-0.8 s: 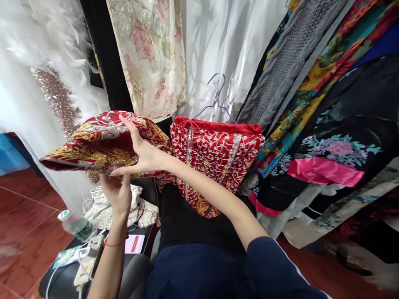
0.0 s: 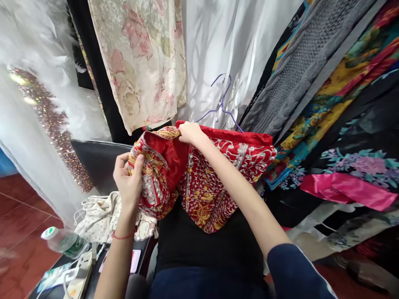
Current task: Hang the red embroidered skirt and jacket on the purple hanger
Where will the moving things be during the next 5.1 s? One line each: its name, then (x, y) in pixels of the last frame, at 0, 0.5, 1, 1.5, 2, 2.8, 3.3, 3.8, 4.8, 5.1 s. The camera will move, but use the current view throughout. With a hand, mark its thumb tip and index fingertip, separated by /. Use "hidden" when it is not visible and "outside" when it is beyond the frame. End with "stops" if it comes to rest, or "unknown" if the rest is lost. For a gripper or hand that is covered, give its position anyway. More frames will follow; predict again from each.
red and gold embroidered jacket: (157, 170) (156, 150) (163, 176) (162, 163) (164, 148) (197, 173) (198, 172) (198, 171) (188, 166) (184, 163)
red embroidered skirt: (221, 176) (221, 176) (221, 176) (221, 176) (221, 176) (221, 176) (234, 159) (230, 159) (229, 162) (227, 162)
left hand: (140, 157)/(134, 158) (148, 141)/(149, 142) (174, 132)/(163, 127) (184, 115)/(181, 111) (152, 123)/(151, 130) (198, 118)/(192, 111) unknown
right hand: (180, 138)/(179, 135) (167, 98)/(161, 92) unknown

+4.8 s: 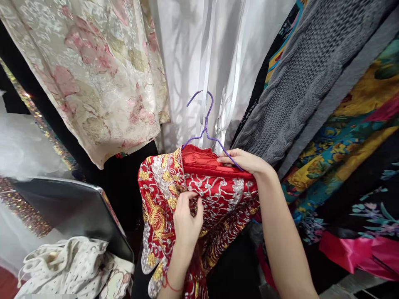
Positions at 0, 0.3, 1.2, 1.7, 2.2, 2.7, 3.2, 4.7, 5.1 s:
red and gold embroidered jacket: (163, 212) (163, 202) (139, 225) (143, 218) (153, 183) (162, 191) (178, 185) (201, 198) (196, 197)
red embroidered skirt: (218, 206) (215, 205) (208, 215) (206, 221) (209, 227) (218, 228) (227, 222) (196, 285) (196, 285)
left hand: (196, 199)/(195, 195) (184, 199)/(168, 192) (130, 151)/(131, 149) (155, 175)/(142, 175) (163, 184)/(154, 194) (251, 183)/(243, 174) (244, 166)/(241, 166) (205, 194)/(203, 198) (198, 204)/(194, 210)
right hand: (214, 164)/(224, 165) (215, 162)/(224, 166) (230, 163)/(234, 168) (252, 155)/(257, 157) (265, 149)/(278, 163) (265, 168)/(278, 178) (325, 170)/(340, 187) (256, 171)/(274, 190) (243, 187)/(260, 179)

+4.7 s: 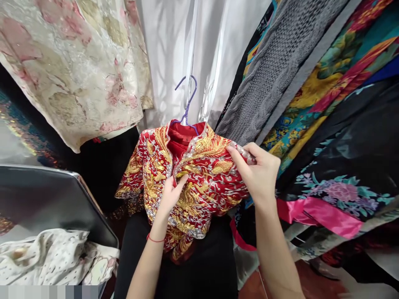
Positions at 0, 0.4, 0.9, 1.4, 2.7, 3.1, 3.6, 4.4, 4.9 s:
red and gold embroidered jacket: (184, 179) (180, 180) (176, 179) (168, 171) (184, 174) (185, 171) (186, 165) stops
left hand: (188, 176)/(186, 181) (182, 187)/(178, 192) (152, 168)/(144, 162) (131, 135)/(132, 136) (162, 226)/(162, 226) (180, 230)/(178, 224) (178, 231)/(177, 231) (178, 231)/(176, 240) (178, 230)/(176, 239)
right hand: (230, 150)/(243, 166) (221, 167)/(234, 161) (206, 164)/(204, 148) (198, 129)/(194, 126) (187, 218)/(187, 221) (183, 231)/(186, 224) (181, 235)/(184, 230) stops

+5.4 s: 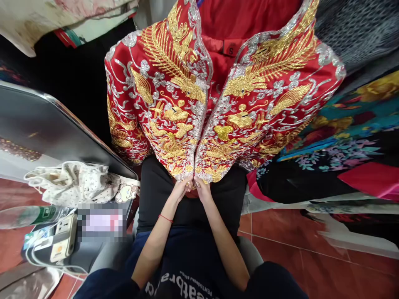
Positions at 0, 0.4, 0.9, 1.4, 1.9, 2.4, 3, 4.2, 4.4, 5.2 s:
red and gold embroidered jacket: (209, 104) (209, 103) (209, 103) (209, 103) (212, 106) (212, 109) (210, 109) (208, 111) (208, 110) (206, 115)
left hand: (194, 175)/(190, 184) (193, 175)/(191, 181) (194, 175)/(192, 183) (194, 177)/(192, 186) (192, 174)/(188, 170) (190, 176)/(187, 173) (191, 177)/(189, 173) (192, 179)/(190, 187) (193, 170)/(187, 174) (200, 154)/(200, 156)
right hand: (195, 178)/(198, 174) (195, 178)/(199, 173) (195, 177)/(199, 175) (195, 176)/(198, 176) (194, 176)/(197, 170) (192, 177)/(192, 187) (191, 176)/(194, 179) (200, 154)/(194, 156) (202, 155)/(197, 155) (229, 78)/(210, 86)

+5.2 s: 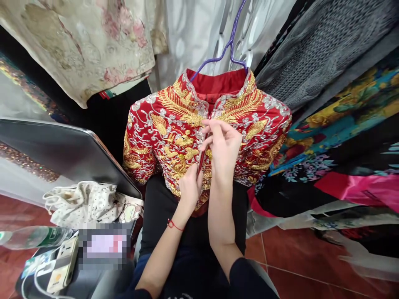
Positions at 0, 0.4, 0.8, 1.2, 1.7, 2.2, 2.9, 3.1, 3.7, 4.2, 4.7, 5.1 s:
left hand: (201, 171)/(200, 172) (200, 174)/(198, 178) (200, 174)/(197, 179) (198, 168)/(194, 172) (163, 85)/(161, 94) (162, 91)/(155, 110) (178, 100)/(158, 111) (178, 102)/(158, 111) (183, 112)/(163, 101) (202, 173)/(197, 181) (199, 176)/(196, 184) (193, 175)/(190, 183)
right hand: (213, 119)/(202, 123) (235, 116)/(224, 106) (214, 124)/(204, 110) (225, 130)/(216, 129) (281, 96)/(268, 100) (272, 104)/(262, 110) (213, 115)/(212, 131) (211, 114)/(210, 128) (209, 157)/(206, 164) (203, 174)/(205, 182) (199, 178)/(201, 184) (194, 180)/(195, 186)

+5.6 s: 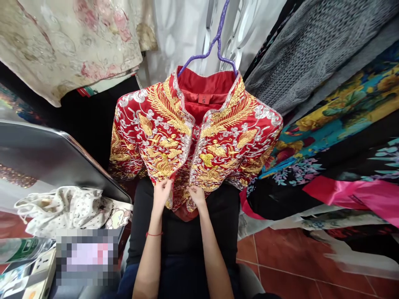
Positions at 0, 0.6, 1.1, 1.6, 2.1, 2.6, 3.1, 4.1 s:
red and gold embroidered jacket: (195, 140) (192, 149) (191, 155) (222, 166) (234, 180) outside (232, 290) (211, 292)
red embroidered skirt: (183, 195) (183, 195) (183, 195) (183, 195) (180, 169) (200, 174) (200, 195) (200, 195)
purple wire hanger: (218, 37) (218, 37) (218, 37) (218, 37) (211, 40) (227, 11) hidden hidden
left hand: (172, 179)/(169, 191) (188, 147)/(166, 138) (99, 95)/(94, 88) (110, 94)/(111, 83) (183, 125)/(184, 121) (199, 155)/(196, 139) outside/(221, 253) (181, 298)/(177, 280)
right hand: (186, 181)/(188, 187) (221, 90)/(226, 93) (220, 95)/(222, 106) (227, 104)/(222, 111) (268, 126)/(257, 133) unknown

